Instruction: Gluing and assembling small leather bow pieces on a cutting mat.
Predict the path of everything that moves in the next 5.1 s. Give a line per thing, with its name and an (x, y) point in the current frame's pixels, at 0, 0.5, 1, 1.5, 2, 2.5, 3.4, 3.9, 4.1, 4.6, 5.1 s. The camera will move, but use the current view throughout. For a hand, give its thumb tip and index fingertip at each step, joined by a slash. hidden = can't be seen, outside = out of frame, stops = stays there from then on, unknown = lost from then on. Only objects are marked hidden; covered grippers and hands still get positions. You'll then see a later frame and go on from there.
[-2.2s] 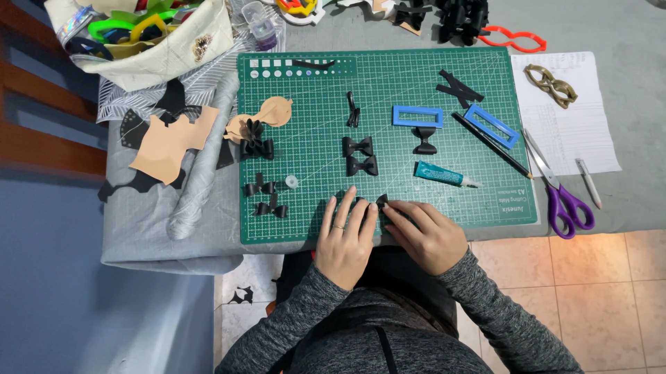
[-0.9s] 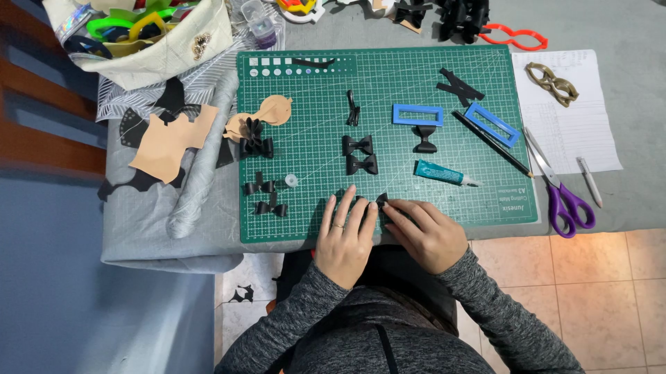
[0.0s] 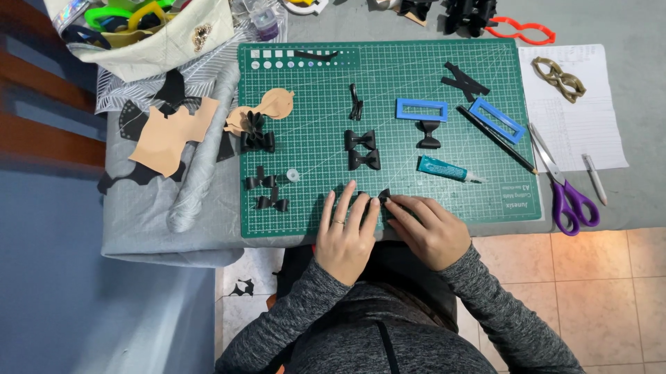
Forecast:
black leather bow: (378, 198) (380, 201) (375, 204) (371, 203) (364, 182) stops
black leather bow: (429, 134) (429, 134) (429, 134) (429, 134) (429, 134) (425, 138) (376, 208) (373, 205) stops
teal glue tube: (447, 169) (447, 169) (447, 169) (447, 169) (447, 169) (447, 169) (432, 160) (430, 158) (398, 166) (382, 166) (379, 163)
left hand: (366, 218)/(376, 198) (367, 217)/(375, 200) (366, 218)/(375, 202) (361, 226)/(373, 202) (343, 234)/(346, 204) (348, 248)/(354, 224) (397, 269)/(381, 224) (416, 263)/(383, 204) (415, 261)/(381, 204) (413, 255)/(382, 203) (412, 252)/(383, 204)
right hand: (392, 216)/(388, 201) (405, 208)/(401, 196) (389, 205)/(390, 198) (389, 203)/(388, 196) (380, 182)/(379, 176) (428, 149)/(428, 139) (443, 174)/(443, 159) (455, 172)/(461, 169) (432, 178)/(430, 177) (419, 185)/(423, 189) (419, 186)/(422, 191)

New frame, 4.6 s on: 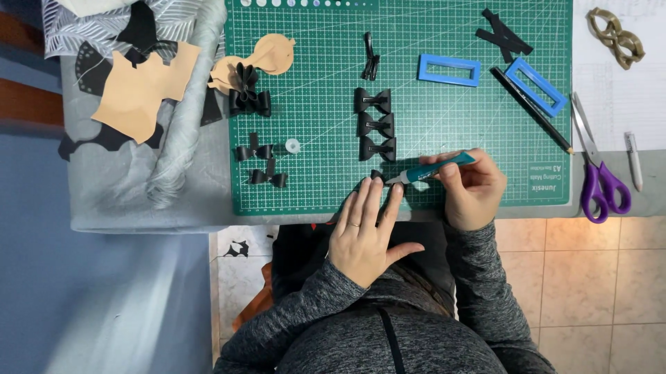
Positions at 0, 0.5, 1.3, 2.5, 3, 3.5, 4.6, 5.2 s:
teal glue tube: (430, 169) (428, 168) (425, 172) (429, 168) (430, 168) (433, 171) hidden (512, 136)
black metal hair clip: (370, 61) (370, 61) (370, 61) (370, 61) (370, 61) (370, 61) (380, 57) (401, 60)
left hand: (429, 244)/(401, 182) (427, 239)/(402, 183) (426, 240)/(401, 185) (426, 237)/(401, 185) (425, 240)/(406, 186) (425, 239)/(408, 186) (383, 229)/(383, 208) (367, 209)/(359, 198)
right hand: (447, 162)/(448, 165) (447, 164)/(449, 169) (441, 173)/(444, 174) (450, 171)/(449, 172) (451, 169)/(450, 171) (448, 172)/(452, 173) (395, 60)/(390, 56) (420, 59)/(421, 57)

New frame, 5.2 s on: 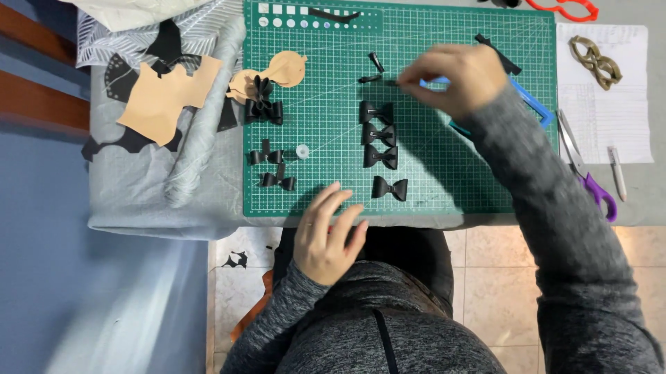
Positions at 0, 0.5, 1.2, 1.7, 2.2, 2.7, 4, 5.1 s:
black metal hair clip: (393, 82) (393, 192) (393, 189) (394, 191) (394, 190) (394, 188) hidden hidden
left hand: (366, 215)/(358, 204) (389, 201)/(385, 181) (387, 196)/(387, 185) (385, 194)/(391, 188) (385, 195)/(389, 188) (395, 207)/(391, 189) (381, 218)/(395, 183) (375, 217)/(393, 183)
right hand: (410, 81)/(410, 80) (409, 194)/(418, 184) (406, 193)/(414, 186) (405, 196)/(415, 187) (406, 196)/(417, 188) (404, 191)/(412, 184) (446, 208)/(447, 208) (520, 128)/(531, 121)

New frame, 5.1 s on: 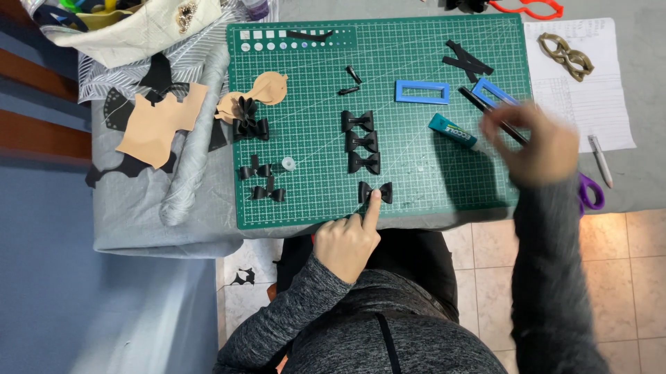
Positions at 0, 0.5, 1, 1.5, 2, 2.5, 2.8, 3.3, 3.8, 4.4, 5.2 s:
bunch of black leather strips: (467, 61) (453, 53) (460, 43) (412, 168) (428, 171) (428, 163) stops
right hand: (489, 128)/(496, 121) (463, 64)/(468, 54) (474, 53)/(473, 42) (422, 174)/(426, 164) (435, 171)/(442, 151) (455, 152)/(449, 144) (454, 177)/(457, 173) (454, 182)/(455, 180) (453, 182)/(454, 180) (454, 181)/(455, 180) (436, 176)/(438, 175)

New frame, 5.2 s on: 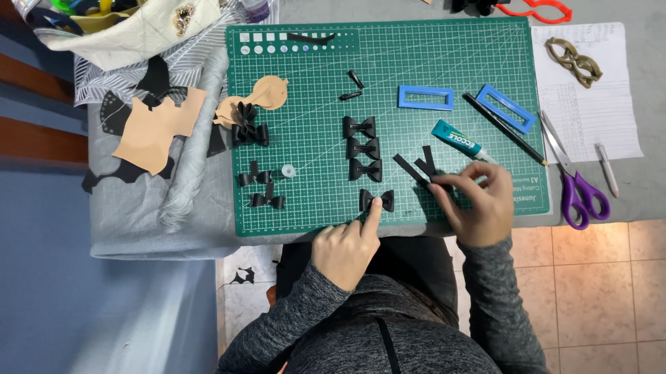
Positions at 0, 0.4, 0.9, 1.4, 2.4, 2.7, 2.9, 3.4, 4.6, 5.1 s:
teal glue tube: (461, 141) (461, 141) (461, 141) (461, 141) (457, 141) (471, 141) (481, 142) (475, 202) (465, 228) (467, 228)
single black leather strip: (414, 173) (405, 180) (404, 185) (404, 187) (413, 245) (414, 247) (419, 233) (417, 238) stops
left hand: (366, 227)/(379, 198) (366, 226)/(380, 196) (365, 225)/(380, 196) (366, 226)/(380, 198) (404, 221)/(404, 210) (409, 226)/(404, 216) (407, 224)/(408, 217) (404, 225)/(403, 223) (402, 230)/(401, 226) (402, 230)/(403, 229)
right hand: (438, 178)/(440, 177) (418, 182)/(424, 175) (416, 191)/(420, 183) (417, 193)/(419, 184) (457, 150)/(466, 136) (458, 134)/(464, 126) (472, 137)/(490, 129) (520, 190)/(505, 184) (503, 234)/(493, 225) (506, 234)/(496, 226)

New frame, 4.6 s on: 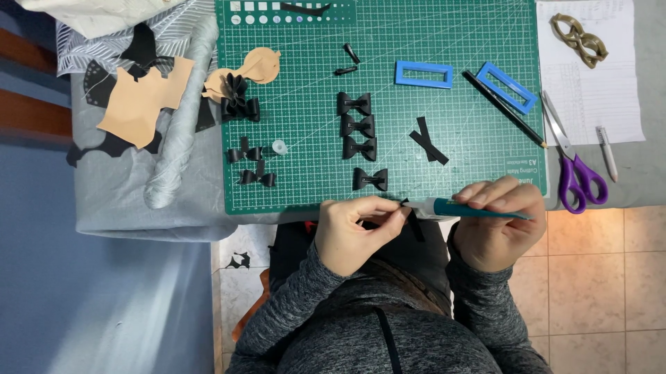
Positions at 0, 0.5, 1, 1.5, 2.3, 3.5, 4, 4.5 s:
black leather bow: (354, 103) (354, 103) (354, 103) (354, 103) (354, 103) (392, 94) (417, 158) (428, 179)
teal glue tube: (466, 210) (468, 210) (468, 214) (483, 165) (468, 132) stops
single black leather strip: (413, 219) (412, 220) (414, 222) (414, 222) (402, 191) (472, 161) stops
left hand: (400, 212)/(400, 208) (400, 212)/(401, 211) (402, 219)/(402, 210) (401, 214)/(398, 207) (403, 190)/(399, 185) (390, 106)/(386, 96) (422, 179)/(417, 153) (437, 198)/(427, 177)
right hand: (506, 218)/(494, 208) (508, 218)/(498, 210) (500, 225)/(499, 208) (513, 142)/(512, 145) (413, 188)/(396, 201) (469, 168)/(476, 157) (481, 169)/(484, 166) (439, 189)/(480, 156)

